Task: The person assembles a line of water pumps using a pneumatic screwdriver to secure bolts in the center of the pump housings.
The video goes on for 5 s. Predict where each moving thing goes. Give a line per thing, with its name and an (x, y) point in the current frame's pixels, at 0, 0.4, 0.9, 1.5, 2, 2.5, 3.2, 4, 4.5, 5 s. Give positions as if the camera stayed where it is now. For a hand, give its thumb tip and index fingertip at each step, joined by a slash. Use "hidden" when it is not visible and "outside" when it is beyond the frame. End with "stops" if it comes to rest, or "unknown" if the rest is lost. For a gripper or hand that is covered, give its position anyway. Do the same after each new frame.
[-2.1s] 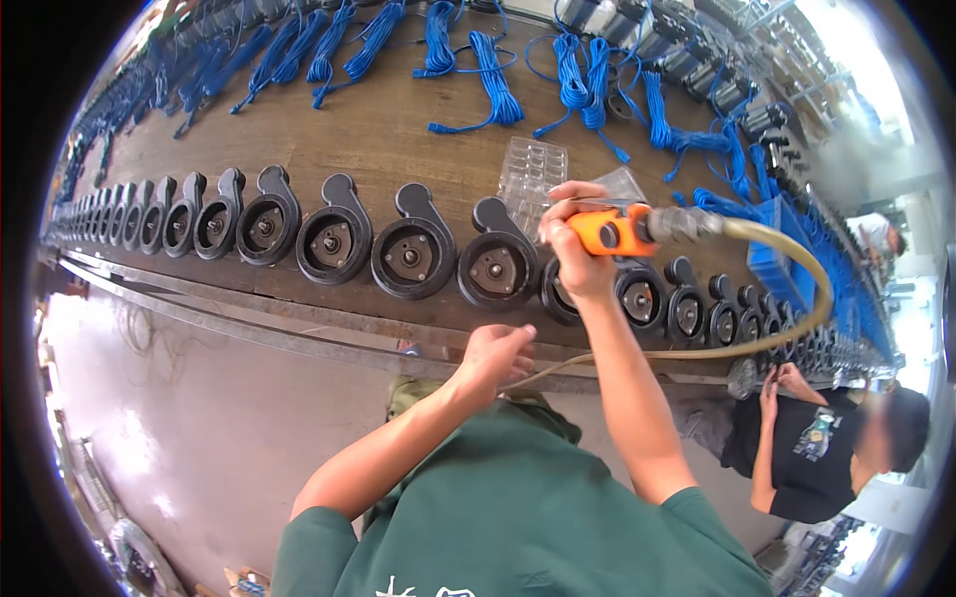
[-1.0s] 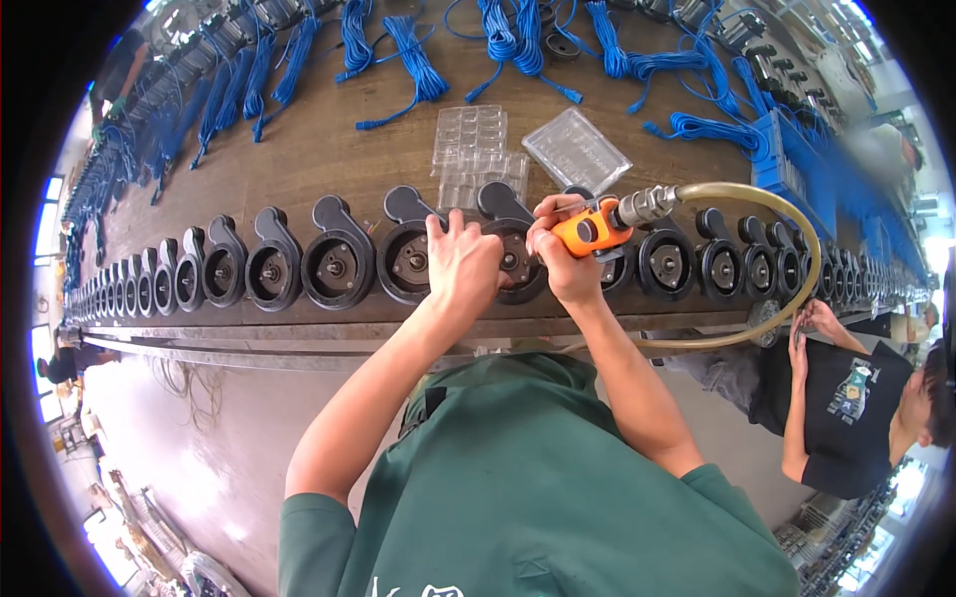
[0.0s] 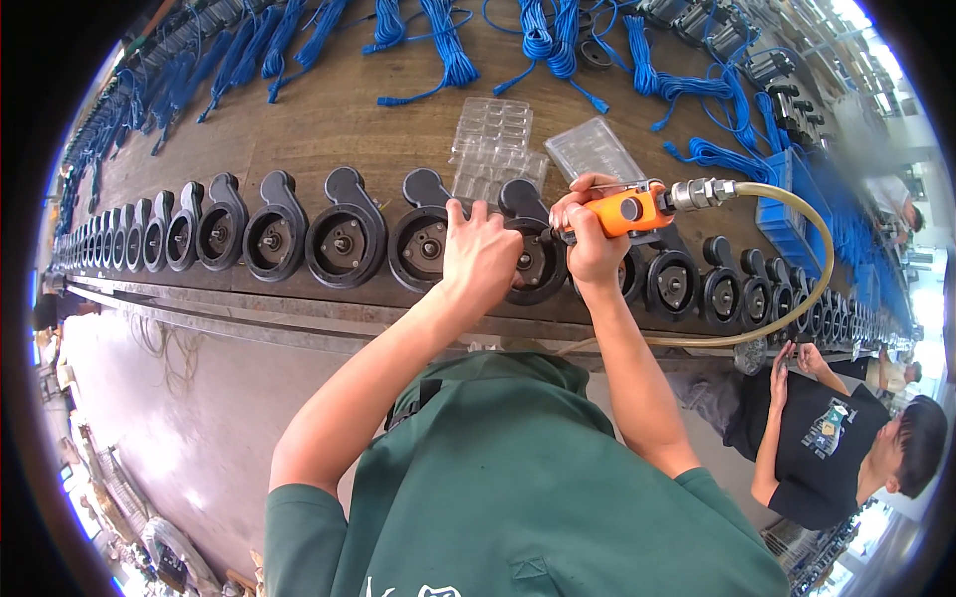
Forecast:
orange pneumatic screwdriver with air hose: (624, 212) (627, 210) (629, 213) (630, 214) (627, 214) (621, 213) (620, 231) (606, 278) (622, 266) (582, 226)
left hand: (512, 280)/(504, 254) (513, 280)/(504, 254) (511, 280)/(504, 255) (513, 277)/(503, 254) (515, 276)/(504, 255) (515, 277)/(504, 254) (515, 276)/(504, 254) (514, 275)/(505, 252) (512, 268)/(507, 254) (519, 275)/(505, 277)
right hand: (576, 204)/(578, 186) (580, 203)/(584, 183) (581, 204)/(585, 184) (583, 206)/(586, 185) (579, 206)/(581, 186) (572, 203)/(576, 184) (565, 226)/(567, 204) (554, 268)/(560, 248) (563, 256)/(566, 230) (526, 228)/(528, 205)

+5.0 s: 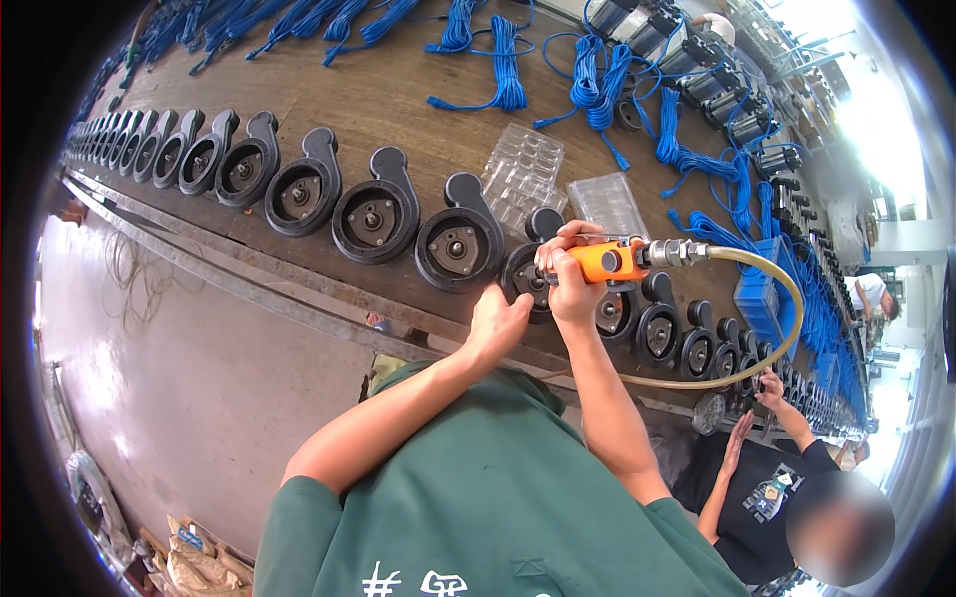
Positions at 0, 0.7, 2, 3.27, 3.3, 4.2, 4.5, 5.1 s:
orange pneumatic screwdriver with air hose: (605, 261) (583, 254) (623, 311) (632, 255) (632, 255) (707, 353) (709, 357) (684, 318)
left hand: (523, 296)/(507, 296) (524, 293)/(509, 289) (521, 295)/(506, 293) (535, 300)/(519, 291) (535, 300)/(519, 292) (595, 325)/(601, 294) (585, 317)/(598, 295) (592, 327)/(598, 289)
right hand: (556, 252)/(564, 231) (535, 251)/(540, 232) (574, 294)/(584, 275) (591, 242)/(595, 222) (590, 242)/(594, 223) (675, 324)/(672, 324) (682, 331)/(686, 325) (654, 301)/(661, 292)

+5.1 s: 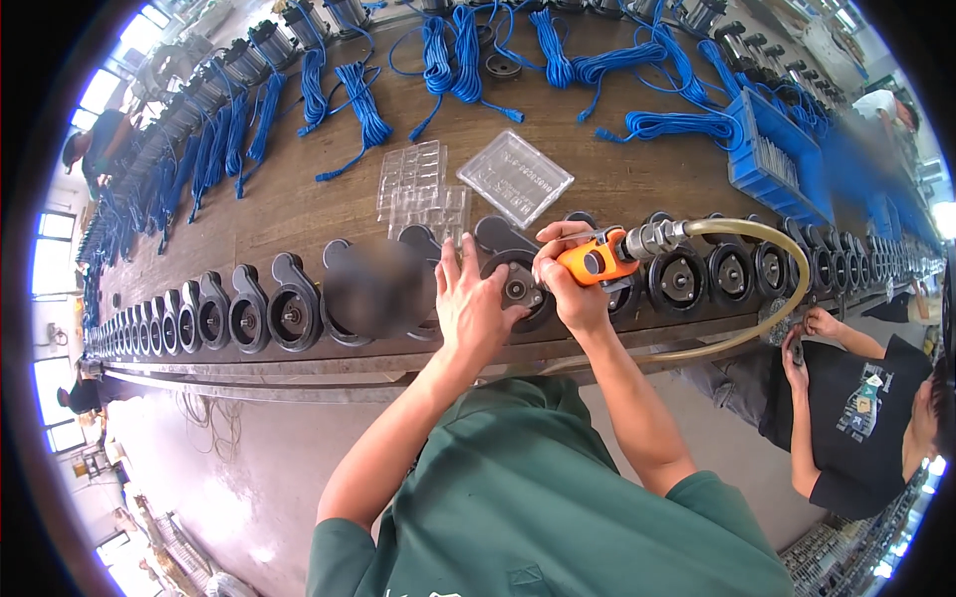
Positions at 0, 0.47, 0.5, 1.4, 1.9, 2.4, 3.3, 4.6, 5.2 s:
orange pneumatic screwdriver with air hose: (596, 260) (590, 267) (591, 264) (582, 231) (584, 235) (587, 229) (608, 273) (587, 288) (581, 235)
left hand: (518, 311)/(504, 271) (516, 311)/(507, 281) (515, 311)/(506, 283) (517, 308)/(508, 280) (518, 303)/(503, 284) (518, 303)/(503, 286) (517, 302)/(504, 284) (515, 297)/(504, 284) (525, 325)/(518, 337)
right hand: (544, 261)/(547, 247) (541, 264)/(544, 243) (542, 261)/(544, 240) (531, 233)/(535, 215) (533, 236)/(533, 217) (537, 230)/(537, 210) (559, 274)/(558, 249) (538, 289)/(540, 270) (535, 237)/(533, 215)

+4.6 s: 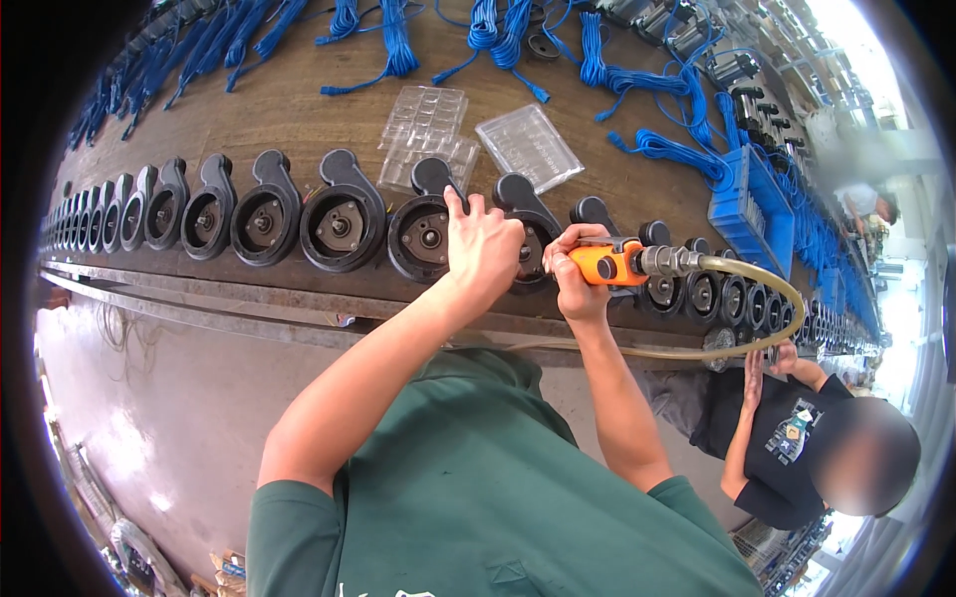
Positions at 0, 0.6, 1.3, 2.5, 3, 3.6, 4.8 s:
orange pneumatic screwdriver with air hose: (606, 264) (613, 215) (609, 218) (587, 233) (578, 231) (561, 237) (621, 266)
left hand: (513, 260)/(505, 244) (521, 289)/(504, 301) (514, 275)/(505, 291) (511, 273)/(504, 288) (513, 269)/(502, 283) (516, 269)/(501, 280) (508, 271)/(504, 290)
right hand: (557, 253)/(565, 235) (568, 204)/(573, 183) (562, 207)/(566, 189) (531, 228)/(535, 203) (522, 230)/(529, 206) (506, 235)/(515, 218) (575, 251)/(582, 228)

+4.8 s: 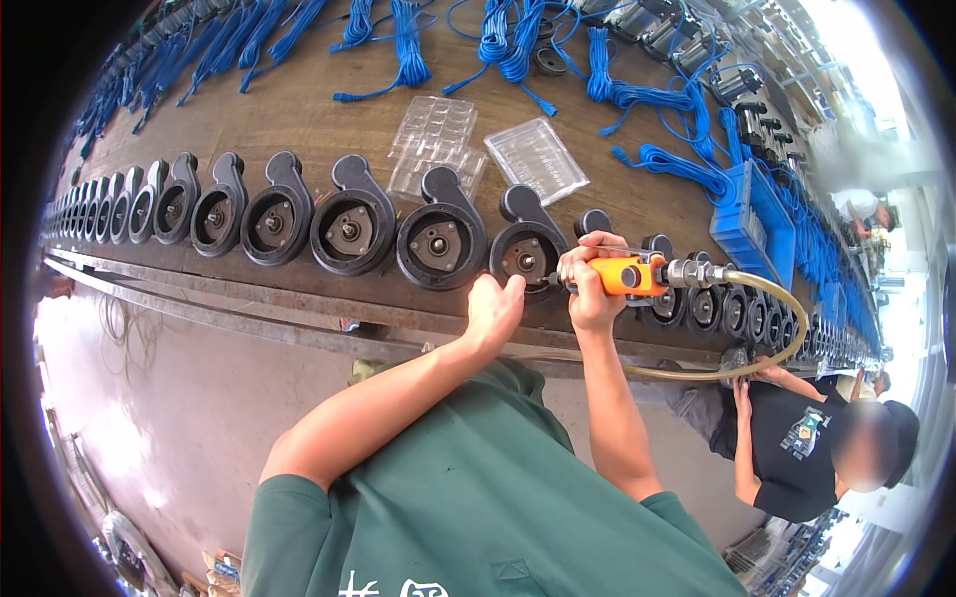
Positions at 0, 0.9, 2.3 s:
orange pneumatic screwdriver with air hose: (624, 276) (606, 289) (705, 287)
left hand: (513, 280)/(508, 300) (523, 284)/(510, 293) (592, 298)/(595, 256)
right hand: (579, 261)/(587, 238) (559, 272)/(569, 257) (667, 275)/(676, 259)

